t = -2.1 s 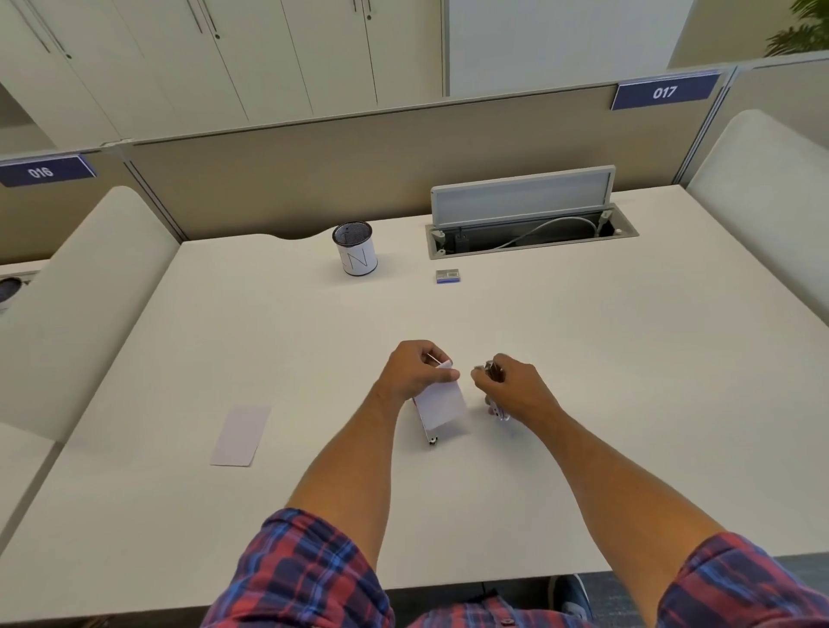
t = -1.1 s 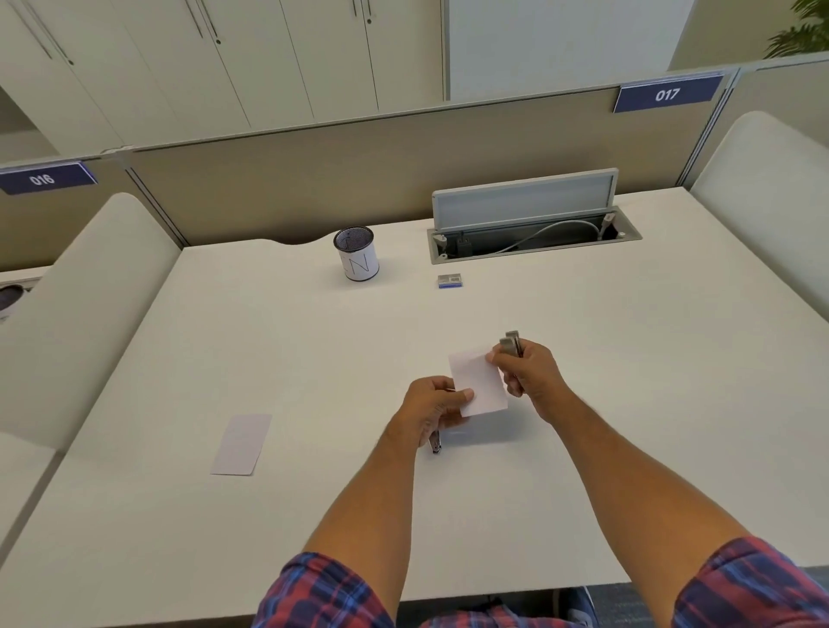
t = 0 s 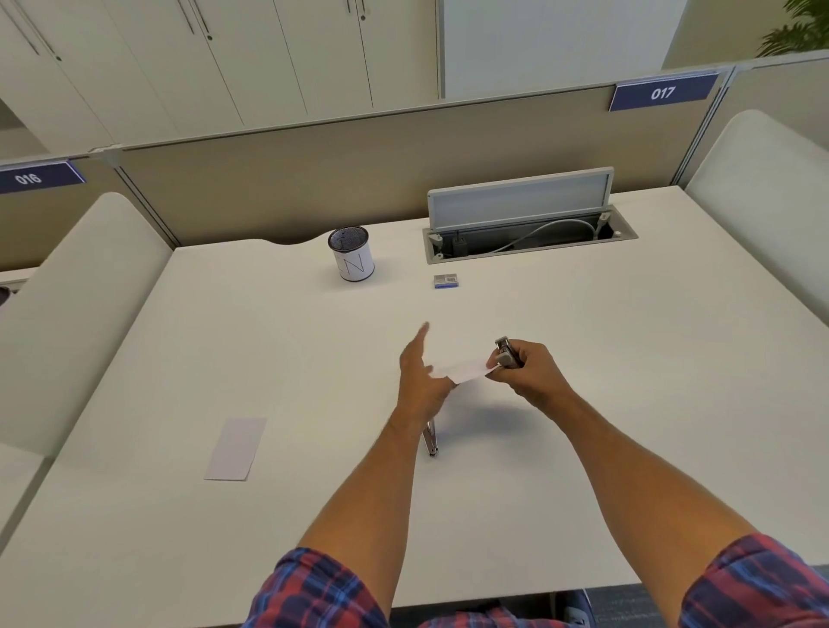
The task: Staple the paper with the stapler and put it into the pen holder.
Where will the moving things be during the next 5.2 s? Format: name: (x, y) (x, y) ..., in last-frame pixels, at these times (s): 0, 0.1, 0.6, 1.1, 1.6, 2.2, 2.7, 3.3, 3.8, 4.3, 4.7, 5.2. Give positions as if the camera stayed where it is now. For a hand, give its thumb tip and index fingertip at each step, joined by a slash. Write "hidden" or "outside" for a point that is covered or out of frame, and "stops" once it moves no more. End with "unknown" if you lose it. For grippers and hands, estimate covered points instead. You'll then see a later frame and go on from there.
small white paper: (464, 370) (467, 366) (461, 374) (464, 371) (466, 368) (457, 354) (455, 344) (468, 350) (471, 343) (475, 337) (463, 341) (458, 350)
silver stapler: (508, 354) (511, 351) (496, 368) (495, 368) (497, 368) (510, 359) (491, 372) (486, 379) (491, 381) (494, 378) (505, 342) (505, 352)
left hand: (467, 375)/(435, 331) (459, 370)/(455, 353) (446, 385)/(464, 372) (449, 370)/(467, 371) (464, 367)/(467, 368) (450, 363)/(454, 359) (450, 354)/(448, 355) (462, 359)/(459, 360) (479, 352)/(475, 359) (479, 348)/(479, 352) (454, 356)/(464, 357) (467, 382)/(472, 381)
right hand: (492, 377)/(492, 372) (495, 374)/(495, 368) (491, 381)/(486, 380) (492, 379)/(502, 382) (496, 378)/(497, 381) (487, 371)/(496, 368) (489, 349)/(477, 371) (474, 360)/(467, 373) (476, 352)/(473, 372) (479, 344)/(475, 366) (491, 342)/(491, 347) (471, 348)/(471, 356)

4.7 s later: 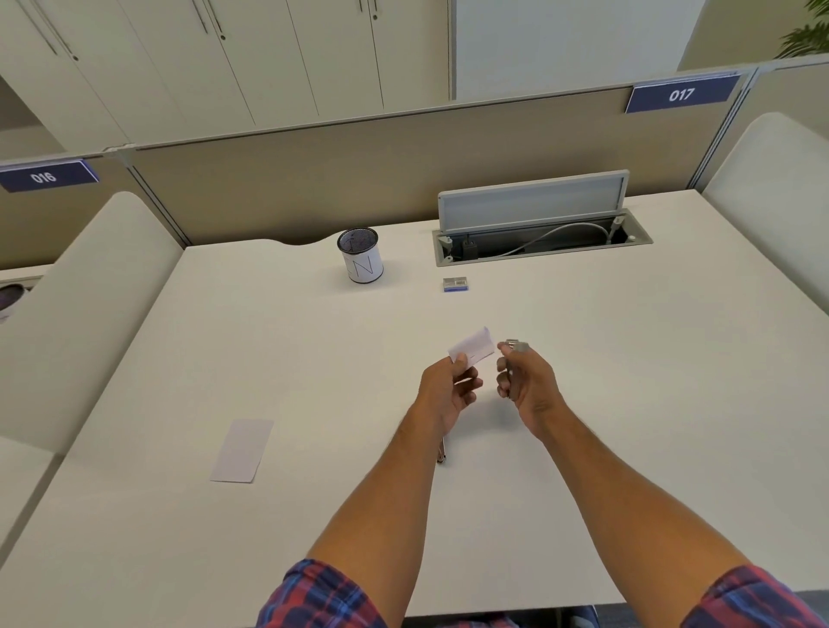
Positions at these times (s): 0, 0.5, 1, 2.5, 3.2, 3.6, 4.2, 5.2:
small white paper: (473, 347) (467, 357) (476, 363) (407, 287) (365, 230) (361, 238) hidden hidden
silver stapler: (516, 350) (516, 359) (525, 356) (447, 270) (383, 210) (376, 215) (386, 237) (494, 404)
left hand: (463, 362)/(473, 364) (476, 389)/(481, 389) (448, 339)/(461, 359) (404, 297)/(388, 290) (349, 260)/(346, 240) (356, 261)/(357, 249) (375, 236)/(385, 245) (478, 382)/(482, 391)
right hand: (501, 349)/(501, 353) (481, 355)/(481, 363) (493, 358)/(499, 365) (426, 280)/(431, 283) (379, 230)/(381, 234) (371, 232)/(377, 235) (399, 219)/(385, 248) (501, 374)/(507, 408)

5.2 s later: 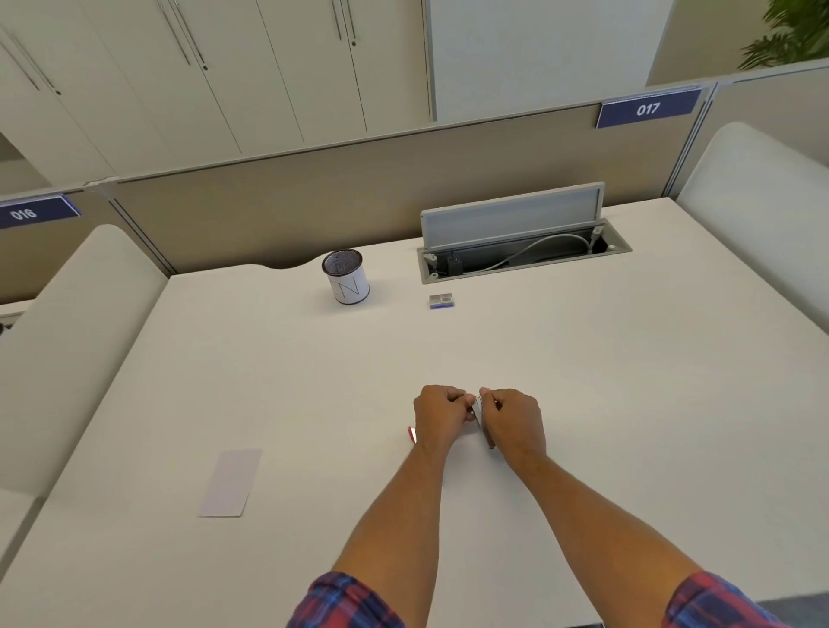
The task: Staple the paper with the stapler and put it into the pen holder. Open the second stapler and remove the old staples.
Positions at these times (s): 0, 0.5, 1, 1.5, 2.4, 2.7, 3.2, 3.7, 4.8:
silver stapler: (483, 422) (499, 439) (496, 444) (487, 450) (462, 467) stops
metal stapler with pink tips: (412, 435) (412, 435) (412, 435) (431, 462) (413, 404) (412, 405) (413, 375) (439, 390) (418, 399)
left hand: (468, 400)/(472, 409) (475, 418)/(480, 420) (477, 420)/(477, 424) (434, 396)/(425, 416) (413, 411)/(428, 406) (404, 420)/(411, 411) (378, 390)/(387, 380) (420, 408)/(456, 375) (414, 398)/(417, 393)
right hand: (490, 391)/(498, 425) (497, 405)/(510, 436) (496, 409)/(505, 434) (457, 411)/(461, 413) (406, 396)/(404, 406) (419, 380)/(421, 390) (466, 356)/(450, 367) (460, 373)/(439, 386) (450, 358)/(439, 365)

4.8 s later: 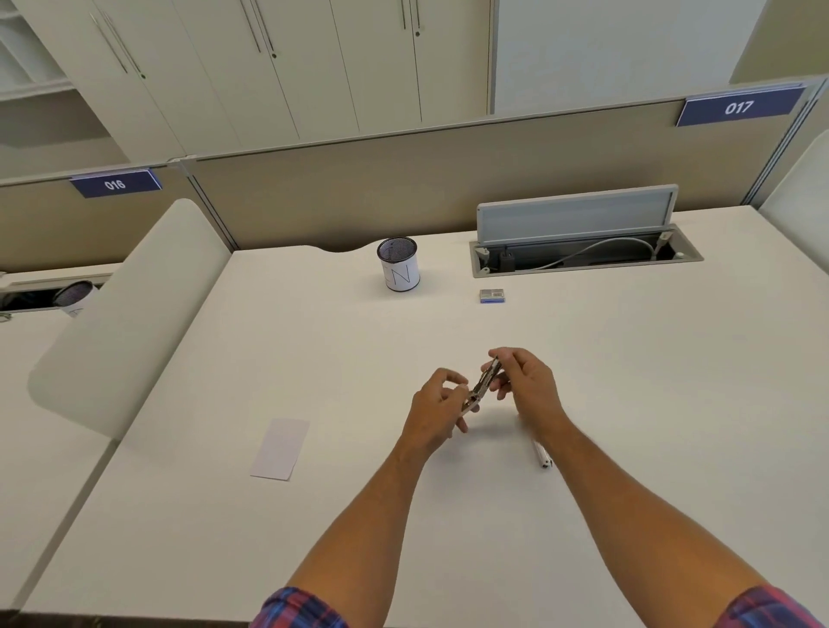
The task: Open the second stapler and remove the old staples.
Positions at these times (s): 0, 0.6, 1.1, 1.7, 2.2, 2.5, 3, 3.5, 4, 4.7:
metal stapler with pink tips: (481, 386) (462, 407) (464, 415) (454, 426) (451, 426) (430, 427) stops
short bits of staples: hidden hidden (472, 457) (472, 457) (472, 457) (472, 457) (482, 439) (492, 422) (489, 413) (484, 413)
left hand: (462, 388)/(465, 384) (455, 418)/(459, 399) (444, 429)/(454, 411) (436, 432)/(438, 421) (437, 433)/(441, 417) (454, 455)/(448, 447) (466, 456)/(467, 456) (491, 426)/(485, 427) (485, 414)/(485, 411) (479, 415)/(481, 411)
right hand: (502, 352)/(490, 358) (491, 419)/(484, 412) (485, 406)/(482, 408) (484, 419)/(481, 426) (476, 418)/(473, 418) (476, 448)/(479, 440) (475, 452)/(478, 453) (503, 421)/(500, 418) (573, 411)/(571, 415) (575, 410)/(575, 415)

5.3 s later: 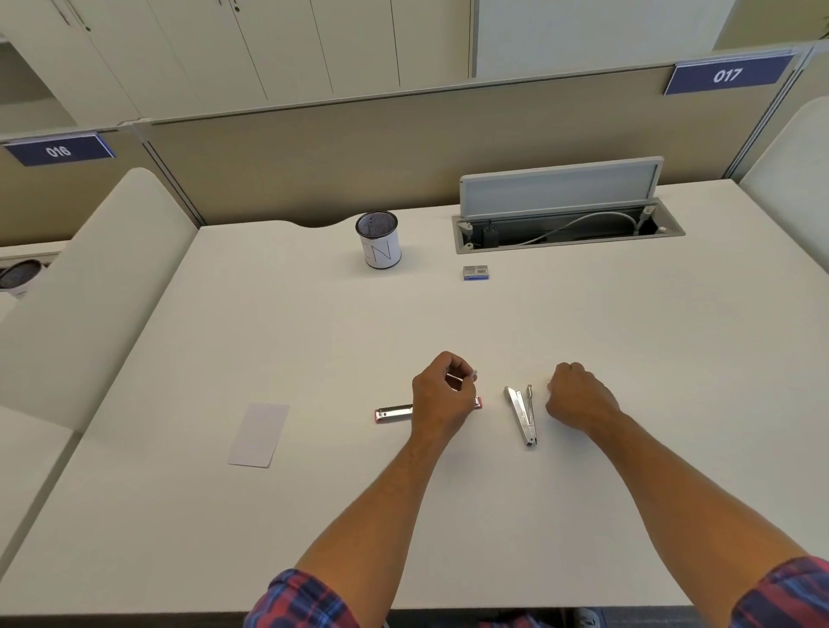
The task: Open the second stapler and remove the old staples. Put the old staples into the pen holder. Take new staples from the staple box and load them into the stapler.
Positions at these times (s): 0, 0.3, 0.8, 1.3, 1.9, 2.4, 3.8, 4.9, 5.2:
short bits of staples: (471, 375) (473, 372) (468, 372) (465, 370) (413, 268) (375, 221) (380, 225) hidden hidden
left hand: (467, 379)/(469, 377) (468, 375)/(471, 373) (464, 374)/(466, 372) (461, 372)/(462, 368) (405, 273)/(412, 264) (368, 224)/(372, 217) (370, 224)/(373, 217) (478, 280)/(481, 268) (473, 282)/(477, 268)
right hand: (560, 391)/(563, 383) (551, 379)/(557, 383) (559, 382)/(550, 393) (550, 379)/(551, 384) (427, 255)/(427, 259) (383, 215)/(380, 216) (388, 221)/(381, 219) (486, 280)/(483, 267) (488, 283)/(491, 268)

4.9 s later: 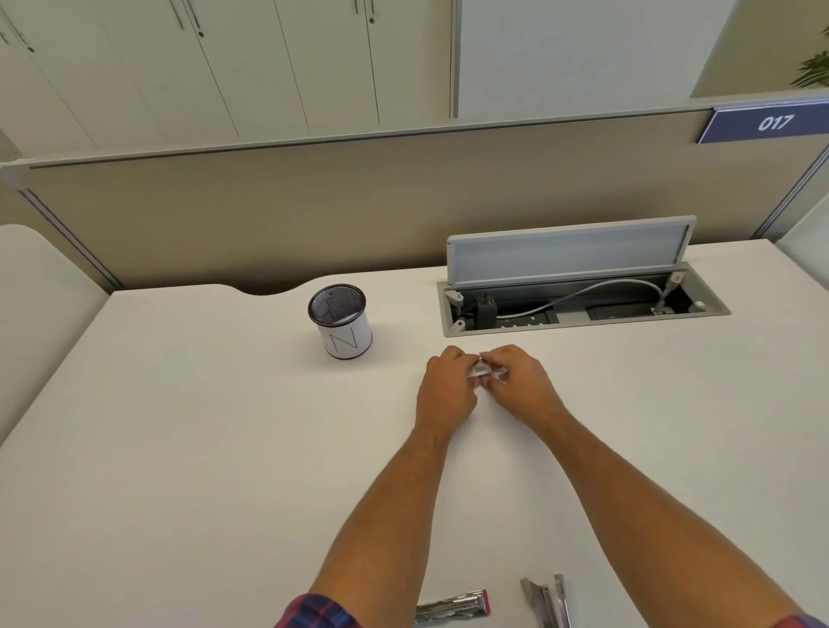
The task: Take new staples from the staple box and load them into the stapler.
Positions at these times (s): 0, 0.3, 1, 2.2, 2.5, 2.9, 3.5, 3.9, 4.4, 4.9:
small blue and white staple box: (482, 369) (479, 371) (473, 375) (472, 376) (470, 375) (466, 375) (463, 375) (457, 367) stops
strip of staples: hidden hidden hidden (529, 376) (517, 379) (498, 377) (493, 378) (484, 368) (501, 378) (496, 456)
left hand: (475, 380)/(478, 362) (467, 383)/(472, 361) (457, 385)/(462, 364) (457, 385)/(461, 365) (457, 385)/(461, 364) (461, 384)/(463, 361) (460, 384)/(454, 363) (459, 374)/(449, 358) (458, 372)/(438, 355) (452, 477)/(431, 467)
right hand: (485, 379)/(480, 359) (488, 384)/(491, 361) (518, 374)/(502, 359) (514, 377)/(514, 372) (504, 376)/(503, 368) (492, 374)/(485, 371) (486, 376)/(481, 369) (477, 366)/(473, 359) (483, 375)/(493, 375) (476, 475)/(479, 460)

